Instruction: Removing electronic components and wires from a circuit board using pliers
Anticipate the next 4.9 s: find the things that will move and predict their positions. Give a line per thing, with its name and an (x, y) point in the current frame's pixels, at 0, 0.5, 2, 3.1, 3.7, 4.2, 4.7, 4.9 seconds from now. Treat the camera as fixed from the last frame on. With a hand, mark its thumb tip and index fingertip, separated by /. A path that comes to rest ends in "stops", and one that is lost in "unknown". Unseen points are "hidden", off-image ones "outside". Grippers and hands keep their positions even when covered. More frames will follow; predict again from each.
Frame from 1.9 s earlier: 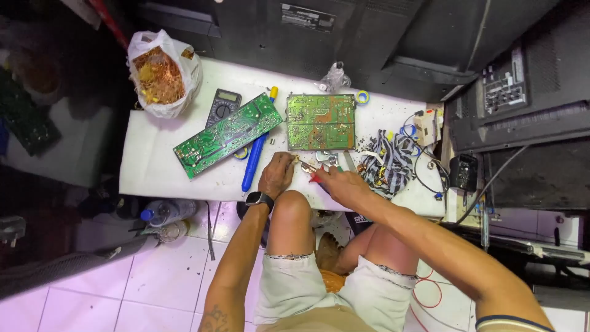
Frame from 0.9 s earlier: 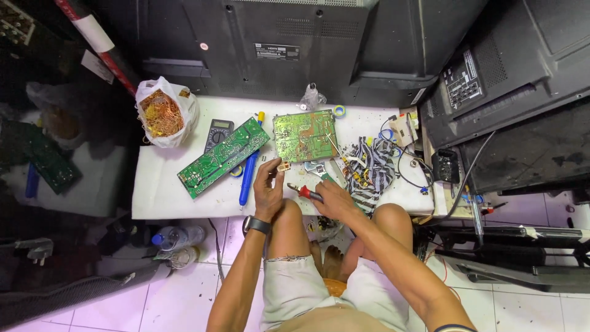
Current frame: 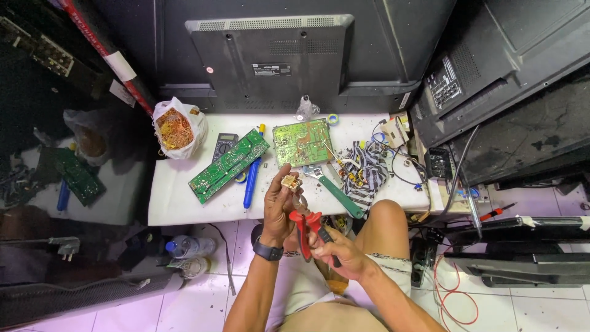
red-handled cutting pliers: (307, 224) (315, 222) (325, 222) (326, 221) (320, 229) (321, 233) (335, 224) (335, 226)
small beige transformer with copper coil: (290, 182) (301, 186) (303, 184) (312, 183) (309, 187) (308, 191) (309, 188) (312, 186)
left hand: (288, 188)/(287, 167) (296, 189)/(301, 168) (300, 187)/(304, 174) (307, 186)/(309, 174) (305, 190)/(308, 176) (303, 194)/(309, 181) (301, 188)/(311, 179) (304, 186)/(312, 176)
right hand: (316, 252)/(314, 243) (327, 250)/(306, 230) (330, 240)/(327, 236) (337, 256)/(317, 243) (332, 253)/(317, 247) (332, 253)/(318, 253) (343, 252)/(334, 258) (343, 261)/(333, 254)

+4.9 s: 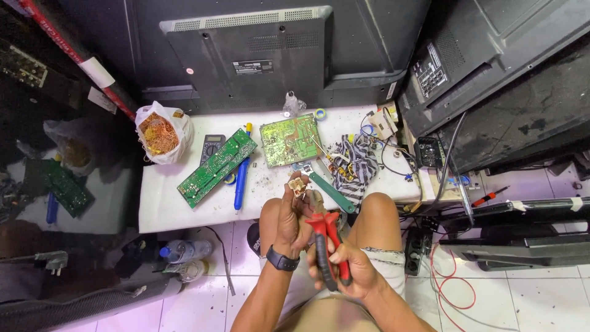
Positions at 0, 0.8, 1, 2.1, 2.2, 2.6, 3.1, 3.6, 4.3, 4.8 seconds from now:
red-handled cutting pliers: (324, 224) (334, 185) (336, 186) (331, 209) (330, 209) (333, 205) (333, 213) (322, 226) (319, 228) (320, 231)
small beige transformer with copper coil: (297, 185) (306, 194) (307, 194) (297, 186) (297, 188) (301, 190) (297, 187) (300, 189) stops
left hand: (289, 186)/(297, 175) (304, 197)/(301, 182) (309, 198)/(302, 183) (286, 188)/(296, 176) (286, 188)/(297, 177) (292, 191)/(297, 181) (290, 189)/(299, 176) (292, 191)/(298, 173) (295, 193)/(297, 173) (298, 203)/(294, 176)
right hand: (332, 259)/(321, 252) (314, 201)/(330, 207) (316, 200)/(334, 208) (338, 222)/(330, 215) (339, 218)/(331, 212) (340, 219)/(335, 210) (335, 235)/(336, 231) (335, 259)/(323, 251) (334, 258)/(313, 244) (334, 271)/(318, 257)

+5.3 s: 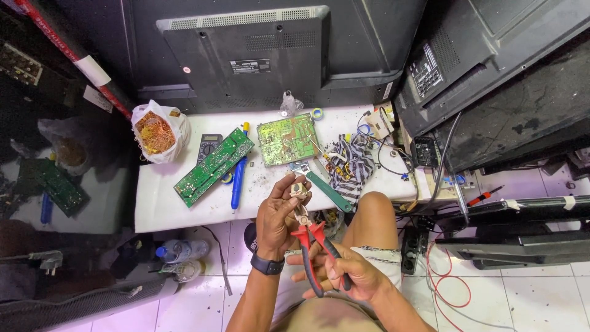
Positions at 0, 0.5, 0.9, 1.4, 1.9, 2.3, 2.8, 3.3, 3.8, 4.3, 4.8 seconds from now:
red-handled cutting pliers: (310, 234) (318, 229) (317, 229) (323, 227) (324, 226) (321, 229) (320, 227) (319, 230) (318, 230) (321, 230) (322, 227)
left hand: (297, 199)/(294, 177) (295, 198)/(294, 181) (302, 202)/(295, 182) (310, 204)/(297, 180) (304, 200)/(298, 180) (304, 200)/(298, 184) (304, 197)/(305, 183) (305, 199)/(309, 185) (295, 190)/(308, 181) (297, 190)/(304, 178) (297, 190)/(309, 181)
right hand: (330, 276)/(312, 267) (336, 273)/(318, 254) (336, 274)/(315, 254) (341, 271)/(324, 252) (343, 269)/(323, 249) (332, 264)/(324, 252) (336, 268)/(314, 252) (328, 257)/(321, 254) (334, 259)/(330, 255) (337, 268)/(320, 256) (333, 263)/(317, 249)

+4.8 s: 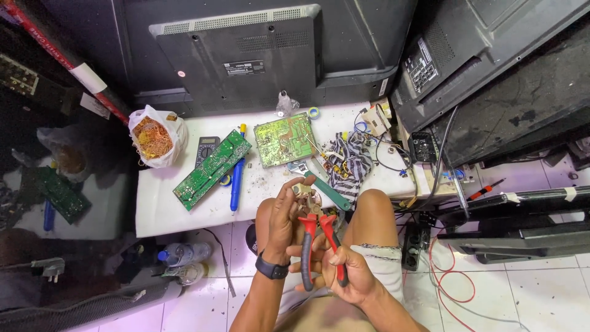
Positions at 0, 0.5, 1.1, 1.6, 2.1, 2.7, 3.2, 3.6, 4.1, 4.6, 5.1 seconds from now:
red-handled cutting pliers: (318, 226) (313, 230) (310, 230) (318, 232) (332, 226) (313, 231) (311, 237) (313, 240) (318, 237) (324, 234) (316, 236)
left hand: (292, 190)/(304, 180) (296, 201)/(298, 178) (296, 199)/(287, 168) (292, 194)/(288, 166) (287, 190)/(296, 172) (283, 190)/(298, 175) (287, 190)/(310, 191) (290, 194)/(310, 190) (288, 194)/(304, 182) (290, 195)/(306, 178) (290, 194)/(307, 177)
right hand: (330, 262)/(313, 248) (330, 265)/(310, 254) (328, 260)/(310, 250) (331, 261)/(329, 257) (331, 263)/(329, 251) (331, 274)/(304, 254) (335, 271)/(303, 257) (333, 269)/(314, 262) (332, 262)/(314, 257) (327, 276)/(331, 260) (328, 283)/(309, 265)

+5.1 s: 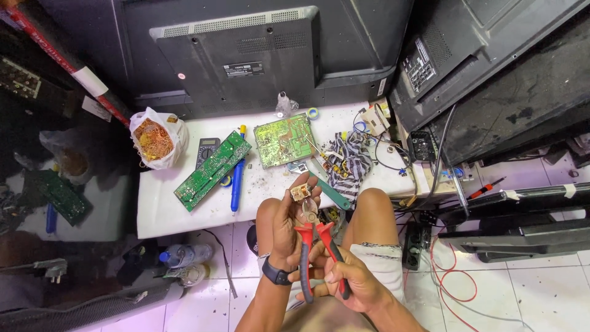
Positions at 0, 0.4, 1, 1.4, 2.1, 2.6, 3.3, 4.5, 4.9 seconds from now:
red-handled cutting pliers: (315, 233) (314, 232) (311, 236) (315, 239) (313, 238) (315, 231) (314, 233) (327, 229) (317, 233)
left hand: (289, 192)/(306, 176) (292, 192)/(307, 176) (286, 195)/(304, 192) (289, 198)/(312, 198) (284, 196)/(303, 191) (283, 191)/(302, 185) (283, 191)/(306, 189) (287, 190)/(305, 183) (287, 191)/(305, 181)
right hand: (328, 279)/(309, 262) (328, 277)/(308, 259) (327, 272)/(311, 261) (330, 273)/(314, 266) (324, 268)/(320, 259) (329, 270)/(314, 260) (332, 269)/(315, 262) (335, 270)/(330, 263) (332, 274)/(315, 259)

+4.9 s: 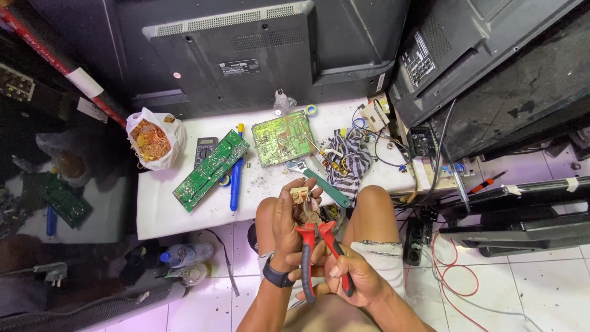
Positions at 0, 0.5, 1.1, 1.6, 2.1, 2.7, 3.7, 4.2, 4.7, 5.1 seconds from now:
red-handled cutting pliers: (316, 234) (317, 235) (342, 212) (343, 186) (341, 184) (338, 181) (310, 228) (307, 228) (309, 234) (311, 235)
small beige transformer with copper coil: (300, 195) (298, 195) (300, 195) (311, 198) (307, 194) (304, 195) (294, 187) stops
left hand: (285, 193)/(303, 182) (285, 194)/(302, 186) (286, 194)/(299, 187) (307, 205)/(309, 188) (292, 194)/(299, 180) (303, 200)/(299, 184) (287, 190)/(295, 176) (286, 192)/(296, 177) (286, 196)/(294, 185) (290, 198)/(296, 187)
right hand: (332, 276)/(314, 261) (329, 266)/(327, 260) (328, 237)/(334, 239) (315, 204)/(328, 205) (314, 199)/(326, 200) (315, 201)/(326, 201) (323, 265)/(304, 252) (323, 262)/(306, 255) (320, 247)/(306, 258) (318, 247)/(306, 258)

